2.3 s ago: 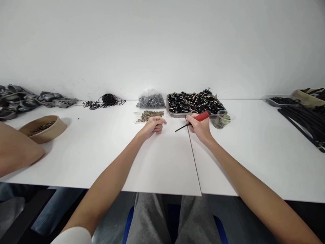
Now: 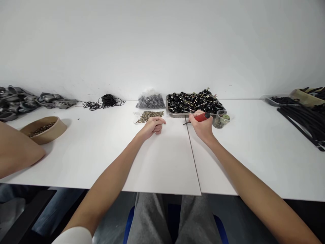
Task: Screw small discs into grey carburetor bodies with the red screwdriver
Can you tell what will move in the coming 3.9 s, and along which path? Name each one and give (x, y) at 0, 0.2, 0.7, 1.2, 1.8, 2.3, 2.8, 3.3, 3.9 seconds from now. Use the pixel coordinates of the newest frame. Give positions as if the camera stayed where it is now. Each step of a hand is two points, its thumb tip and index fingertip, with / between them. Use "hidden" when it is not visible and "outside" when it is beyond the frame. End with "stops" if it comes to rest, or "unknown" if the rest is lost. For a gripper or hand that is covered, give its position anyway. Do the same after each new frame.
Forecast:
red-handled screwdriver: (199, 118) (200, 118) (199, 119) (203, 116) (190, 124) (199, 117) (195, 119) stops
right hand: (190, 115)/(192, 122) (192, 115)/(195, 122) (188, 118)/(192, 126) (191, 112)/(193, 121) (177, 122)/(179, 130) (187, 113)/(190, 122) (183, 117)/(188, 125) stops

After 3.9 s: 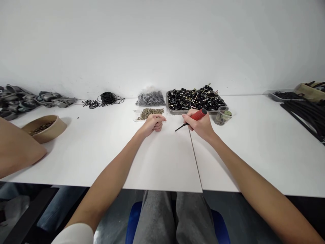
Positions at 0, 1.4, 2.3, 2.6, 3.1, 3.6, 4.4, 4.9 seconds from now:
right hand: (182, 115)/(188, 124) (184, 115)/(188, 123) (187, 114)/(190, 121) (185, 115)/(189, 122) (184, 115)/(189, 122) (190, 113)/(192, 120) stops

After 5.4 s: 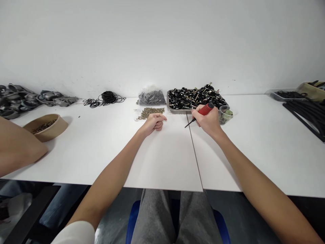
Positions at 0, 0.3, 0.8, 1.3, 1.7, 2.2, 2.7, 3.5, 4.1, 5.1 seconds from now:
red-handled screwdriver: (202, 112) (203, 113) (195, 116) (196, 116) (194, 119) (189, 126) (200, 114) stops
right hand: (193, 112)/(197, 118) (193, 114)/(196, 120) (183, 114)/(189, 121) (187, 114)/(192, 121) (184, 118)/(192, 125) (179, 123)/(186, 131) (190, 112)/(195, 119) (193, 110)/(197, 118) (191, 112)/(196, 120) (192, 114)/(196, 120)

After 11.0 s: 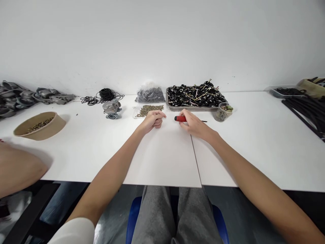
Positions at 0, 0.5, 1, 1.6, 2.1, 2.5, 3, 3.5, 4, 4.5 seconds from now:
red-handled screwdriver: (184, 119) (183, 120) (182, 118) (180, 112) stops
grey carburetor body: (112, 109) (112, 109) (112, 109) (112, 109) (112, 109) (112, 109) (103, 104) (109, 110) (175, 127) (184, 131)
left hand: (166, 116)/(165, 117) (167, 116)/(165, 117) (166, 116)/(165, 117) (166, 116)/(165, 117) (166, 116)/(164, 117) (135, 95)/(134, 92) (118, 108)/(117, 104) (115, 107)/(109, 105) (175, 119)/(168, 117) (186, 127)/(181, 123)
right hand: (182, 122)/(182, 120) (182, 121)/(178, 120) (182, 119)/(176, 115) (183, 121)/(178, 113) (187, 117)/(181, 112) (190, 117)/(182, 114) (190, 117)/(182, 116) stops

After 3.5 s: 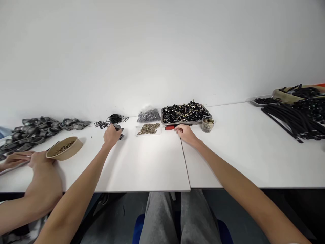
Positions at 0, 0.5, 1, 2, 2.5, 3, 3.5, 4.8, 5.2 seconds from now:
grey carburetor body: (118, 131) (162, 140) (170, 142) (173, 144) (170, 148) stops
small black-headed brass shaft: hidden hidden hidden hidden hidden hidden hidden (194, 107) (182, 106)
left hand: (122, 128)/(117, 127) (166, 134)/(162, 133) (175, 140)/(172, 136) (172, 142)/(169, 137) (168, 149)/(168, 140) (162, 134)/(165, 131) (161, 134)/(164, 132) (161, 134)/(163, 133) (159, 129)/(160, 129)
right hand: (180, 130)/(174, 131) (180, 131)/(175, 131) (180, 131)/(175, 132) (180, 131)/(175, 132) (180, 132)/(175, 133) (181, 130)/(176, 128) (194, 106)/(189, 103) (198, 109)/(193, 107) (184, 106)/(181, 104)

